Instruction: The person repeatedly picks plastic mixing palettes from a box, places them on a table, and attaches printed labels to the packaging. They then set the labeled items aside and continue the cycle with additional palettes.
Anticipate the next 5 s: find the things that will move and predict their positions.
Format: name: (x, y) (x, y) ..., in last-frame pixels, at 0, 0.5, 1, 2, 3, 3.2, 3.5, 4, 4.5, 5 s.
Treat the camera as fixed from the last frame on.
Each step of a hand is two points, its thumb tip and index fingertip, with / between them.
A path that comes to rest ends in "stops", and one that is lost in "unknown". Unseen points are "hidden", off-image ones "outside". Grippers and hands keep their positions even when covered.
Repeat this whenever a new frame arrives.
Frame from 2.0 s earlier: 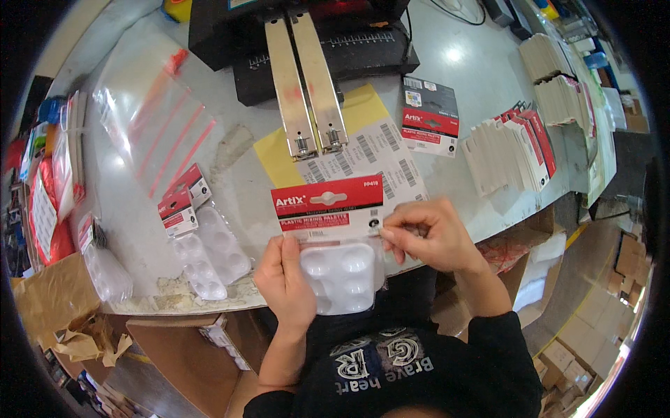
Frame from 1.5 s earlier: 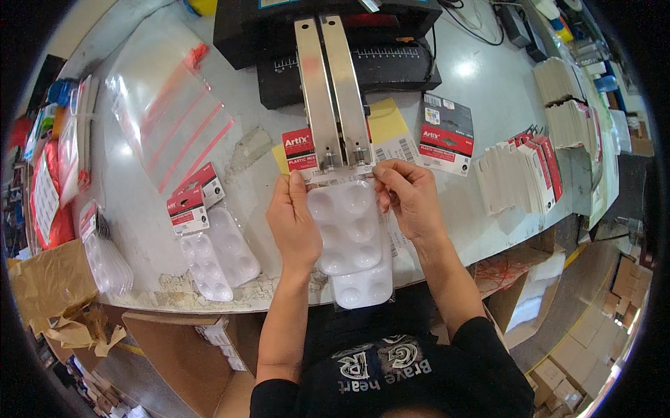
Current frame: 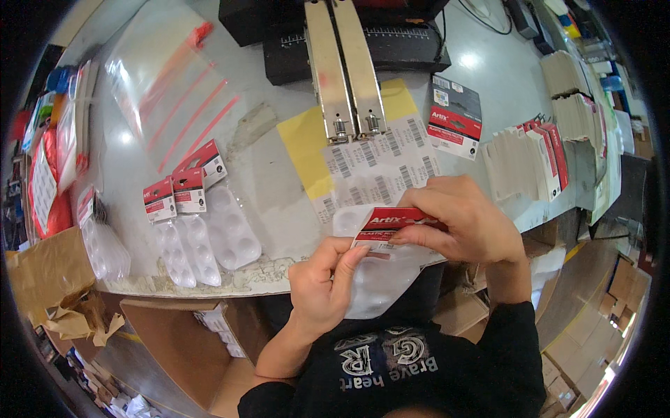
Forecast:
bagged white palette 2: (375, 282) (353, 265) (358, 247) (161, 260) stops
bagged white palette 3: hidden hidden hidden (364, 245) (354, 269) (347, 263) (351, 269) (349, 207) (194, 234) (194, 234)
bagged white palette 4: hidden hidden hidden hidden hidden hidden hidden (365, 263) (365, 263) (372, 275)
red Artix header card 2: (396, 227) (352, 195) (344, 171) (152, 209) stops
red Artix header card 3: hidden hidden hidden (551, 146) (368, 203) (347, 193) (346, 195) (331, 127) (167, 178) (167, 178)
red Artix header card 4: hidden hidden hidden hidden hidden hidden hidden hidden (553, 146) (420, 225)
left hand: (355, 248)/(355, 246) (306, 224)/(313, 225) (304, 193)/(311, 214) (311, 214)/(290, 210) (316, 226)/(322, 226) (305, 218)/(314, 216) (303, 224)/(312, 229) (300, 156)/(309, 171) (327, 208)/(308, 199) (356, 239)/(355, 237)
right hand: (399, 242)/(404, 214) (407, 220)/(402, 223) (391, 178)/(388, 190) (532, 149)/(552, 132) (400, 205)/(413, 171) (400, 219)/(397, 216) (403, 216)/(401, 221) (386, 143)/(380, 152) (535, 151)/(554, 143) (381, 229)/(402, 205)

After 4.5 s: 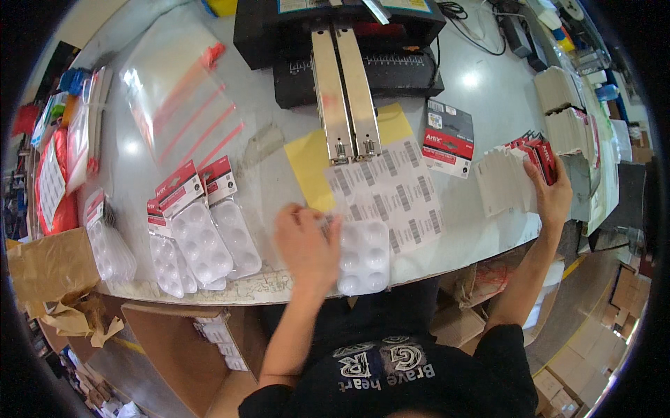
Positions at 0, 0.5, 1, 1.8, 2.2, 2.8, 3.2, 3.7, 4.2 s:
bagged white palette 4: (362, 256) (368, 286) (352, 279) (348, 223) (233, 254) (180, 254) stops
red Artix header card 4: (541, 161) (392, 229) (350, 210) (334, 146) (199, 192) (164, 201) stops
left hand: (328, 224)/(311, 215) (354, 250)/(354, 249) (315, 237)/(323, 240) (303, 168)/(310, 186) (184, 225)/(202, 226) (522, 389)/(561, 370) (517, 400)/(536, 387) (478, 332)/(485, 328) (440, 333)/(447, 322)
right hand: (526, 167)/(545, 157) (376, 241)/(396, 219) (397, 221)/(399, 209) (384, 162)/(380, 169) (529, 143)/(542, 125) (518, 162)/(545, 145) (514, 161)/(545, 142) (464, 408)/(461, 411) (429, 316)/(448, 327)

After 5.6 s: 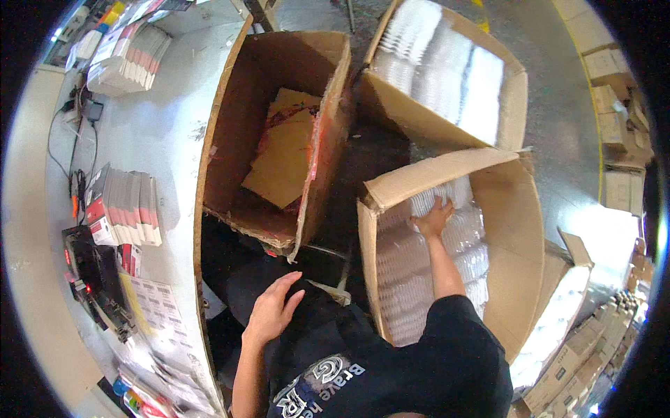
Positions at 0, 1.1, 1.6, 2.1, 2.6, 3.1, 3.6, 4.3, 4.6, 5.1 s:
bagged white palette 5: hidden hidden hidden hidden (178, 366) (174, 354) (173, 354) (170, 368) (163, 372) (169, 372)
red Artix header card 5: hidden hidden hidden hidden hidden (115, 174) (90, 220) (123, 356) (134, 350) (143, 346)
stack of bagged white palettes: (440, 199) (157, 371) (166, 379) (174, 370) (149, 375) (149, 366) (140, 368) stops
small stack of bagged white palettes: hidden (157, 322) (161, 327) (142, 317) (79, 222) (87, 233) stops
left hand: (301, 294)/(297, 273) (194, 366)/(187, 332) (216, 390)/(195, 352) (205, 376)/(202, 342) (185, 372)/(180, 349) (176, 352)/(175, 333) (161, 346)/(161, 347) (153, 361)/(155, 357) (156, 361)/(159, 359) (157, 368)/(161, 363)
right hand: (413, 219)/(438, 196) (174, 333)/(157, 323) (187, 336)/(169, 342) (173, 317)/(145, 305) (90, 189)/(87, 167) (111, 190)/(107, 151) (104, 217)/(94, 190) (137, 360)/(129, 343) (141, 361)/(131, 344) (143, 340)/(150, 339)

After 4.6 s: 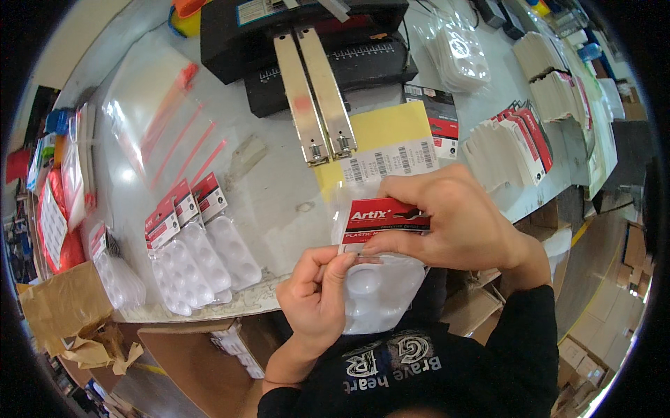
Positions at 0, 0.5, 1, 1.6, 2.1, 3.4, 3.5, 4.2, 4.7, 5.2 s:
bagged white palette 5: (377, 295) (350, 289) (344, 237) (343, 229) (213, 237) stops
bagged white palette 6: hidden hidden (389, 265) (389, 265) (389, 265) (345, 294) (347, 294) (339, 232) (246, 252) (250, 199)
bagged white palette 7: hidden hidden hidden hidden hidden hidden hidden (381, 262) (381, 262) (333, 287)
red Artix header card 5: (385, 225) (340, 210) (317, 159) (316, 148) (175, 193) stops
red Artix header card 6: hidden hidden hidden hidden (527, 129) (343, 225) (343, 225) (316, 150) (212, 183) (220, 154)
left hand: (342, 254)/(345, 253) (291, 248)/(303, 246) (284, 183)/(295, 203) (284, 176)/(294, 195) (229, 230)/(217, 232) (300, 261)/(308, 254) (295, 260)/(305, 253) (286, 182)/(297, 199) (196, 214)/(203, 219) (320, 228)/(309, 230)
right hand: (375, 252)/(393, 214) (401, 229)/(397, 233) (366, 165)/(369, 177) (369, 158)/(370, 167) (520, 136)/(534, 114) (403, 242)/(407, 227) (403, 243)/(404, 237) (369, 163)/(371, 174) (513, 113)/(506, 107) (514, 133)/(533, 115)

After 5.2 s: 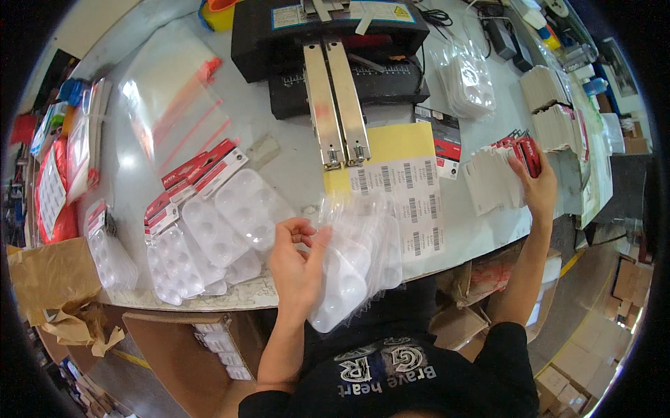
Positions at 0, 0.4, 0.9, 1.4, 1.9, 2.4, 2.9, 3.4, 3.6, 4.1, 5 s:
bagged white palette 7: (337, 282) (320, 277) (316, 275) (353, 307) (352, 293) (357, 291) (343, 229) (347, 225) (341, 233) (309, 240) (242, 192)
red Artix header card 7: (528, 156) (533, 158) (452, 243) (383, 231) (355, 227) (352, 225) (329, 154) (324, 153) (328, 160) (299, 165) (217, 142)
left hand: (324, 230)/(313, 231) (315, 238)/(309, 230) (294, 243)/(289, 241) (342, 265)/(349, 257) (312, 255)/(321, 255) (303, 257)/(314, 264) (296, 179)/(311, 191) (293, 181)/(307, 195) (294, 181)/(307, 195) (257, 184)/(259, 190) (318, 235)/(298, 236)
right hand: (512, 159)/(531, 144) (514, 159)/(531, 149) (423, 269)/(443, 216) (369, 254)/(383, 227) (393, 241)/(398, 231) (398, 253)/(400, 259) (370, 170)/(371, 178) (369, 164)/(367, 172) (369, 170)/(369, 179) (453, 156)/(449, 141) (514, 172)/(535, 155)

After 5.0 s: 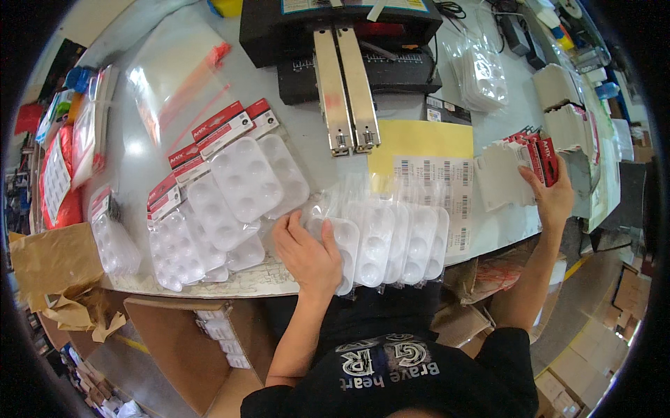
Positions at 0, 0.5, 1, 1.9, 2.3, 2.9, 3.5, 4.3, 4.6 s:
bagged white palette 8: (335, 255) (341, 257) (364, 289) (354, 284) (353, 281) (349, 216) (221, 222) stops
red Artix header card 8: (543, 161) (534, 174) (392, 226) (357, 219) (347, 212) (339, 142) (188, 178) stops
red Artix header card 9: hidden hidden hidden hidden hidden hidden (536, 153) (400, 277) (425, 250)
stack of bagged white palettes: (403, 243) (403, 243) (403, 243) (403, 243) (403, 243) (403, 243) (403, 243) (403, 243) (422, 201)
barcode label sheet with yellow backing: (422, 178) (422, 178) (422, 178) (422, 178) (422, 178) (422, 178) (422, 178) (422, 178) (426, 149)
left hand: (324, 223)/(303, 224) (315, 221)/(305, 220) (345, 255)/(345, 236) (316, 236)/(328, 242) (309, 230)/(325, 240) (304, 160)/(313, 175) (257, 203)/(231, 200) (341, 212)/(325, 205) (354, 219)/(340, 213)
right hand: (525, 169)/(546, 153) (518, 169)/(541, 151) (384, 249)/(393, 213) (396, 241)/(404, 235) (401, 236)/(398, 238) (385, 159)/(384, 171) (534, 150)/(551, 141) (385, 281)/(400, 263) (409, 259)/(423, 230)

